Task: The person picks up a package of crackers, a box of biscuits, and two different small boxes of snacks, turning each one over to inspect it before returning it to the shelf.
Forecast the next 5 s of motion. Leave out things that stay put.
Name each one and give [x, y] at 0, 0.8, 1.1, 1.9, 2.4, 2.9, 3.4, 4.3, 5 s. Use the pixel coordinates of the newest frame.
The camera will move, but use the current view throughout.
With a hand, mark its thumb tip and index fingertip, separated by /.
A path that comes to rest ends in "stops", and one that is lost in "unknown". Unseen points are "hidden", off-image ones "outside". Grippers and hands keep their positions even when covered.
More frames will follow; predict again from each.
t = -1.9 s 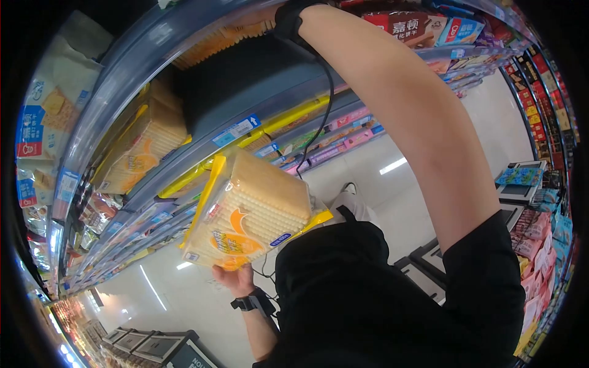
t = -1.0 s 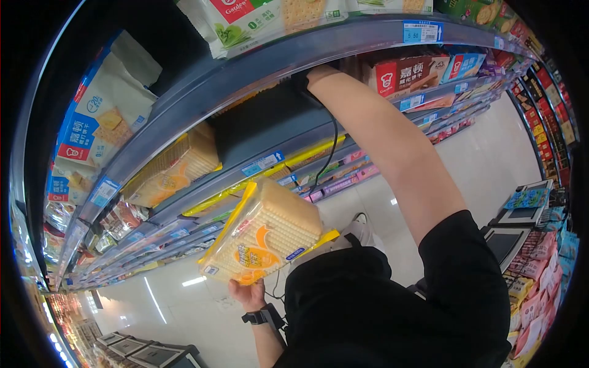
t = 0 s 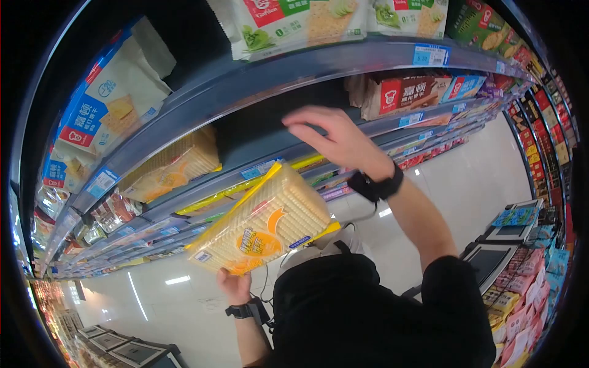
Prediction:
clear and yellow cracker package: [263, 222] [289, 140] [283, 123] [276, 118] [279, 114] [275, 115] [274, 112] [282, 109] [281, 110]
left hand: [217, 271]/[219, 247] [238, 180]/[226, 165] [234, 161]/[217, 151] [254, 162]/[216, 146] [279, 142]/[261, 116] [272, 139]/[259, 113] [249, 135]/[259, 107] [265, 134]/[256, 107] [389, 192]/[383, 195]
right hand: [296, 132]/[288, 120] [354, 138]/[354, 112] [345, 124]/[351, 100] [327, 119]/[342, 98] [325, 126]/[340, 99] [318, 113]/[330, 75] [324, 111]/[320, 76] [374, 176]/[383, 152] [447, 187]/[446, 191]

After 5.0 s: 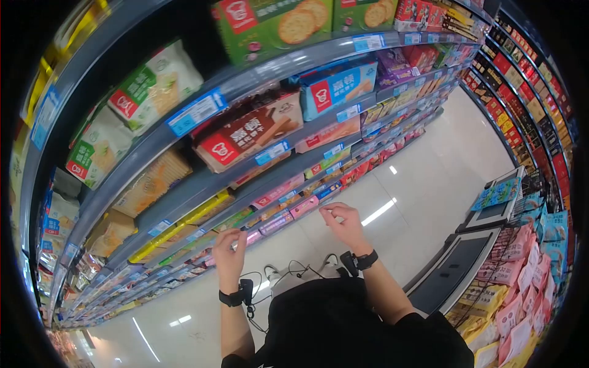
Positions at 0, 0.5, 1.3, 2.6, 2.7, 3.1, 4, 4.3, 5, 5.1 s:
left hand: [242, 235]/[238, 238] [283, 234]/[280, 240] [258, 248]/[254, 249] [433, 128]/[430, 131] [435, 116]/[431, 117] [453, 77]/[448, 64] [467, 41]/[471, 27] [462, 31]/[464, 18] stops
right hand: [322, 215]/[325, 218] [336, 201]/[338, 206] [282, 211]/[285, 211] [462, 136]/[460, 135] [466, 124]/[466, 123] [479, 76]/[483, 70] [476, 46]/[480, 30] [479, 36]/[476, 23] [476, 29]/[473, 19] [477, 30]/[474, 19]

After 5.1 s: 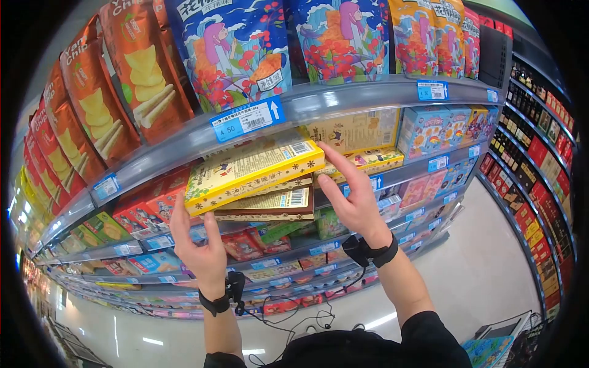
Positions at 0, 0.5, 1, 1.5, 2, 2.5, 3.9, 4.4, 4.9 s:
yellow cartoon biscuit box: [254, 169] [264, 185] [307, 178] [371, 206] [391, 204] [386, 172] [366, 148] [368, 147] [362, 144]
left hand: [208, 216]/[181, 194] [198, 231]/[168, 217] [237, 235]/[198, 214] [319, 241]/[289, 210] [367, 243]/[334, 208] [349, 217]/[335, 190] [361, 195]/[356, 166] unknown
right hand: [321, 180]/[323, 146] [340, 175]/[346, 140] [389, 169]/[398, 131] [426, 188]/[427, 165] [433, 192]/[436, 174] [415, 192]/[435, 146] [396, 173]/[397, 151] [383, 164]/[367, 124] [379, 155]/[367, 124]

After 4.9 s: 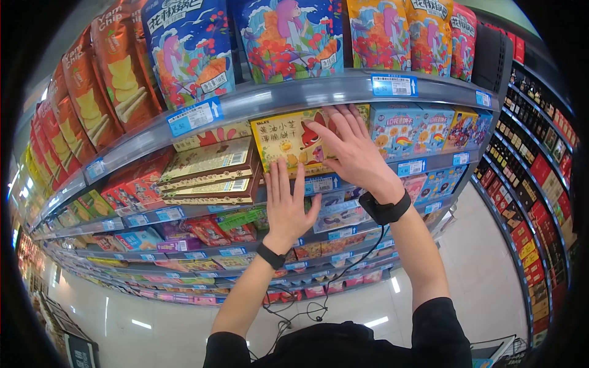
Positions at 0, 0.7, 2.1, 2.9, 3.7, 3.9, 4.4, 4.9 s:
left hand: [316, 195]/[300, 164] [314, 198]/[294, 163] [169, 194]/[146, 176] [174, 186]/[149, 167] [161, 178]/[150, 164] [159, 174]/[147, 161] [163, 167]/[152, 151] [168, 164]/[156, 149]
right hand: [330, 153]/[309, 120] [324, 152]/[313, 120] [234, 178]/[235, 137] [234, 164]/[241, 129] [245, 172]/[239, 155] [246, 173]/[245, 151] [243, 179]/[245, 155] [243, 183]/[247, 159]

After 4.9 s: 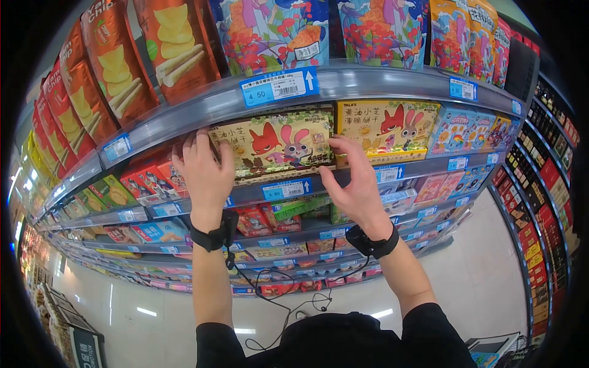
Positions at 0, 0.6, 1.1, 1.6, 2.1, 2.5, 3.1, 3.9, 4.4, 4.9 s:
left hand: [223, 143]/[206, 124] [224, 144]/[207, 121] [230, 143]/[207, 125] [231, 145]/[206, 126] [227, 144]/[204, 123] [235, 148]/[209, 127] [276, 190]/[270, 172] [299, 236]/[294, 231] [350, 284]/[347, 281] [362, 279]/[361, 275]
right hand: [326, 168]/[333, 142] [326, 173]/[332, 144] [322, 172]/[329, 143] [325, 177]/[334, 148] [326, 181]/[338, 149] [327, 183]/[336, 153] [389, 178]/[387, 163] [400, 183]/[399, 176] [414, 229]/[414, 225] [416, 214]/[418, 202]

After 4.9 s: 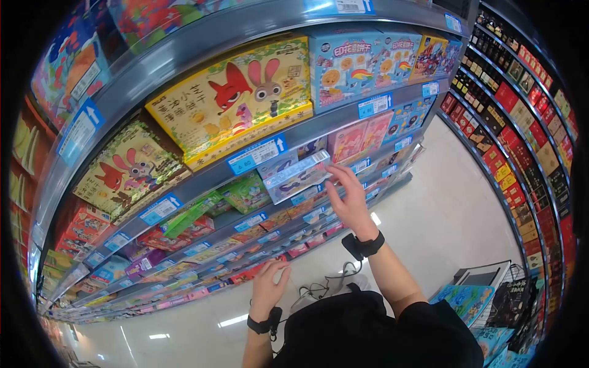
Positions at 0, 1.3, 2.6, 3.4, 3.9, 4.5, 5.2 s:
small blue pony snack box: [298, 178] [312, 168] [313, 165] [330, 173] [332, 169] [350, 173] [361, 172]
left hand: [289, 270]/[287, 265] [289, 215]/[264, 193] [292, 214]/[266, 192] [305, 217]/[288, 206] [305, 199]/[288, 181] [318, 194]/[310, 182] [340, 204]/[328, 192]
right hand: [329, 183]/[329, 168] [331, 187]/[333, 158] [331, 186]/[333, 156] [341, 186]/[345, 165] [343, 184]/[342, 167] [358, 183]/[354, 167] [352, 214]/[358, 167]

